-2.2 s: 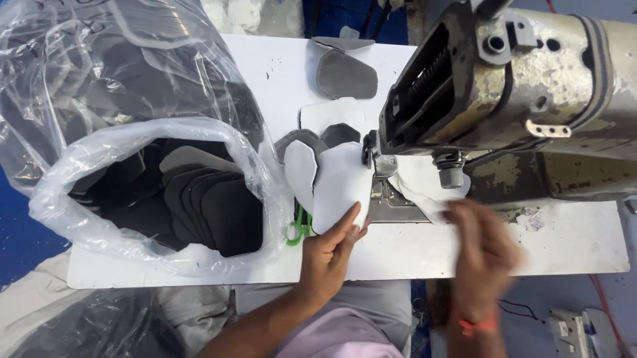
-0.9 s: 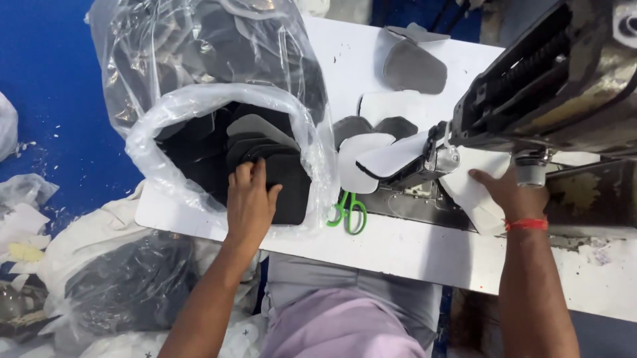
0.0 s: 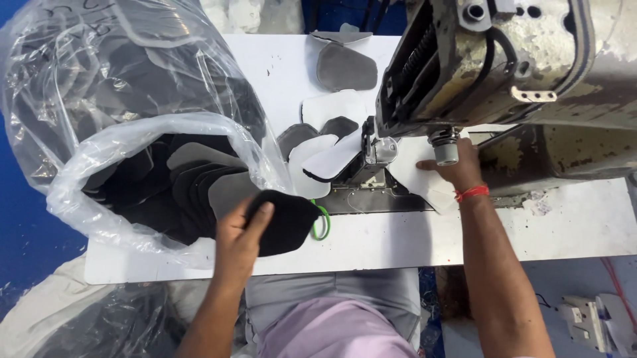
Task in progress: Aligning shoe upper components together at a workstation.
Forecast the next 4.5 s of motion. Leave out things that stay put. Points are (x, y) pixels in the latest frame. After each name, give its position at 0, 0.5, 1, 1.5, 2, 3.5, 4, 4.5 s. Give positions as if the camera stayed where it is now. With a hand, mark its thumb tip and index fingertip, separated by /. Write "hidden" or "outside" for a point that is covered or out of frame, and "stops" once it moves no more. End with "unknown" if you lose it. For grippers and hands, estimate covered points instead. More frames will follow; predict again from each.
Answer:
black fabric shoe piece: (282, 223) (329, 214) (355, 198) (378, 202) (381, 230) hidden hidden hidden
white shoe lining piece: (423, 171) (435, 183) (369, 238) (377, 246) (371, 256) (330, 150) (330, 135) (331, 131)
left hand: (266, 206)/(274, 198) (318, 196)/(329, 188) (342, 202)/(360, 209) (365, 225)/(373, 203) (377, 249)/(382, 189) (331, 172)/(335, 136) (327, 156)/(340, 122) (325, 138)/(343, 119)
right hand: (416, 166)/(435, 144) (454, 193)/(460, 176) (382, 233)/(386, 219) (393, 228)/(415, 191) (387, 238)/(389, 213) (382, 173)/(382, 155) (571, 188)/(591, 172) (361, 168)/(341, 189)

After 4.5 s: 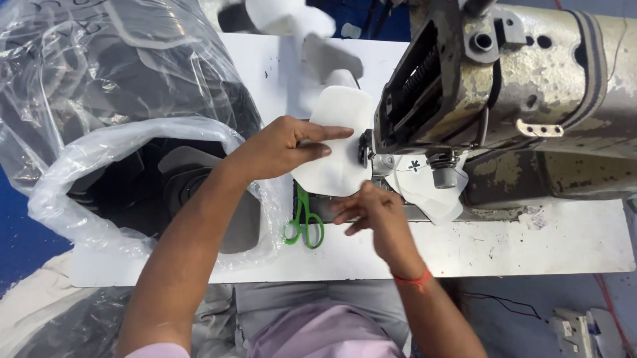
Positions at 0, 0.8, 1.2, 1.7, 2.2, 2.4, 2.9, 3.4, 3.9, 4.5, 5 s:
white shoe lining piece: (336, 142) (324, 160) (312, 176) (313, 166) (320, 179) (328, 188) (341, 180) (344, 152) (357, 155) stops
grey and black fabric shoe piece: (242, 225) (242, 225) (242, 225) (242, 225) (242, 225) (242, 225) (242, 225) (242, 225) (242, 225) (223, 228) (321, 264)
white shoe lining piece: hidden hidden hidden hidden hidden hidden hidden hidden (434, 186) (473, 186) (349, 272)
left hand: (331, 152)/(351, 132) (327, 178)/(336, 156) (330, 186)/(330, 160) (319, 171)/(314, 142) (312, 195)/(319, 181) (325, 221)/(333, 203) (354, 218)/(359, 192) (330, 174)/(337, 155) (258, 222)/(259, 209) (232, 214)/(210, 195) (338, 263)/(329, 253)
right hand: (367, 184)/(345, 203) (359, 178)/(356, 200) (366, 179)/(356, 185) (347, 179)/(338, 192) (365, 180)/(357, 185) (372, 184)/(364, 184) (620, 231)/outside (488, 192)/(493, 178) (408, 178)/(420, 171) (511, 189)/(504, 180) (345, 265)/(345, 243)

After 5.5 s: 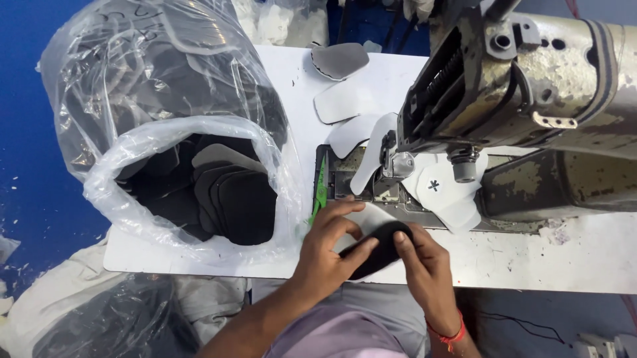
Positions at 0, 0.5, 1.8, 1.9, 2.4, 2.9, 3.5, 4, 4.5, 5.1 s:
grey and black fabric shoe piece: (380, 249) (374, 219) (397, 207) (399, 206) hidden hidden hidden hidden hidden hidden
white shoe lining piece: (363, 224) (407, 274) (385, 253) (386, 252) (380, 245) (352, 193) (354, 164) (353, 148) stops
left hand: (369, 242)/(356, 232) (358, 216)/(366, 203) (373, 237)/(379, 220) (375, 236)/(380, 219) (356, 248)/(360, 185) (362, 223)/(358, 192) (356, 185)/(359, 152) (348, 170)/(363, 141) (348, 170)/(366, 137) (346, 161)/(367, 135)
right hand: (401, 234)/(393, 229) (426, 258)/(434, 238) (415, 242)/(423, 217) (415, 242)/(420, 218) (411, 242)/(416, 222) (384, 211)/(402, 179) (393, 182)/(392, 168) (565, 217)/(588, 201) unknown

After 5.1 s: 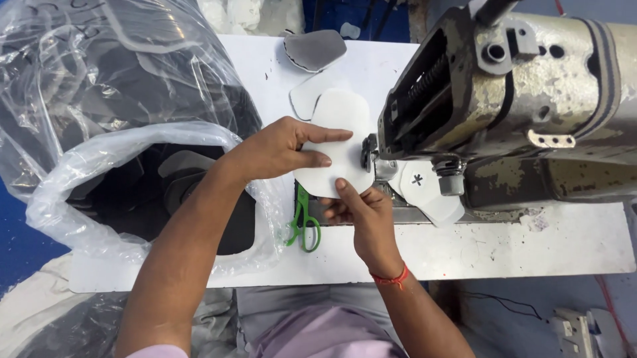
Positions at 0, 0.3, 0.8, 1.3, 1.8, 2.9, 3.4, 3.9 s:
white shoe lining piece: (336, 144) (329, 150) (319, 181) (331, 170) (327, 174) (331, 155) (355, 157) (355, 157)
white shoe lining piece: hidden hidden hidden hidden hidden hidden (435, 185) (493, 191)
left hand: (330, 165)/(352, 135) (324, 173)/(339, 156) (332, 195)/(336, 172) (323, 176)/(325, 151) (318, 194)/(327, 180) (334, 194)/(343, 170) (279, 228)/(286, 216) (233, 212)/(218, 192)
right hand: (342, 182)/(333, 197) (347, 185)/(339, 199) (367, 183)/(356, 189) (348, 185)/(341, 197) (370, 173)/(361, 185) (604, 205)/(620, 193) (399, 191)/(433, 167) (511, 203)/(519, 191)

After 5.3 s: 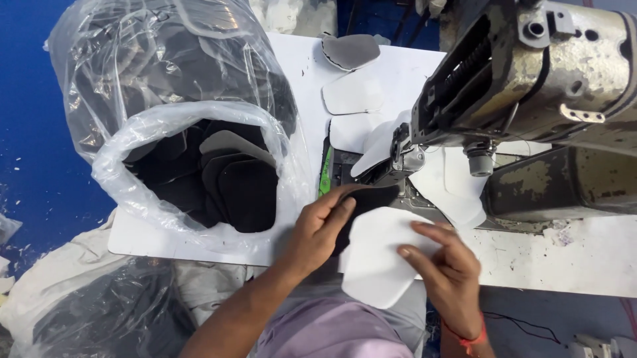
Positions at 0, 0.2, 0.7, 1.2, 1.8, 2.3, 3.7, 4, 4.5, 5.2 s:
black fabric shoe piece: (360, 204) (322, 192) (277, 316) (295, 311) (293, 309) (283, 309) (328, 216) (349, 257) (323, 202) (336, 208)
white shoe lining piece: (386, 256) (364, 265) (361, 295) (357, 305) (376, 312) (398, 311) (350, 267) (382, 299) (427, 247) (461, 262)
grey and black fabric shoe piece: hidden hidden hidden (333, 287) (337, 289) (338, 263) (242, 157) stops
left hand: (350, 200)/(362, 187) (303, 175)/(310, 165) (311, 290)/(311, 283) (322, 289)/(327, 285) (333, 302)/(351, 278) (310, 258)/(320, 248) (324, 155)/(318, 158) (364, 237)/(364, 220) (320, 185)/(329, 175) (280, 169)/(310, 138)
right hand: (406, 254)/(413, 234) (376, 257)/(373, 249) (364, 280)/(361, 283) (353, 302)/(347, 304) (373, 285)/(363, 306) (403, 275)/(389, 292) (350, 261)/(360, 235) (370, 251)/(380, 259) (442, 242)/(443, 220) (484, 246)/(498, 216)

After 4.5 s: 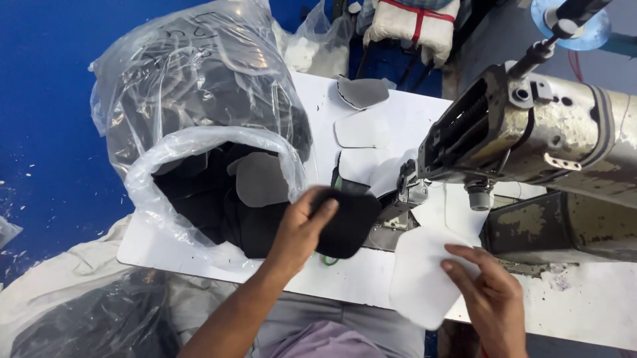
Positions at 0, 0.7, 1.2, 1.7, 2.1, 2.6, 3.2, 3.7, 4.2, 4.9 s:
black fabric shoe piece: (343, 222) (357, 228) (368, 233) (359, 254) (400, 228) (400, 226) (362, 203) (334, 186) hidden hidden
white shoe lining piece: (430, 275) (461, 292) (408, 299) (392, 272) (393, 277) (393, 274) (377, 250) (363, 219) (376, 198) (374, 178)
left hand: (337, 209)/(344, 202) (310, 190)/(341, 165) (359, 215)/(372, 208) (366, 225)/(387, 233) (386, 250)/(394, 231) (393, 256)/(394, 216) (343, 224)/(329, 175) (364, 246)/(368, 225) (378, 218)/(378, 188) (369, 194)/(383, 171)
right hand: (444, 271)/(444, 251) (482, 278)/(494, 251) (430, 283)/(438, 259) (410, 262)/(421, 241) (413, 258)/(441, 228) (423, 259)/(429, 235) (407, 263)/(414, 220) (383, 239)/(402, 201) (413, 218)/(411, 205) (619, 268)/(636, 251)

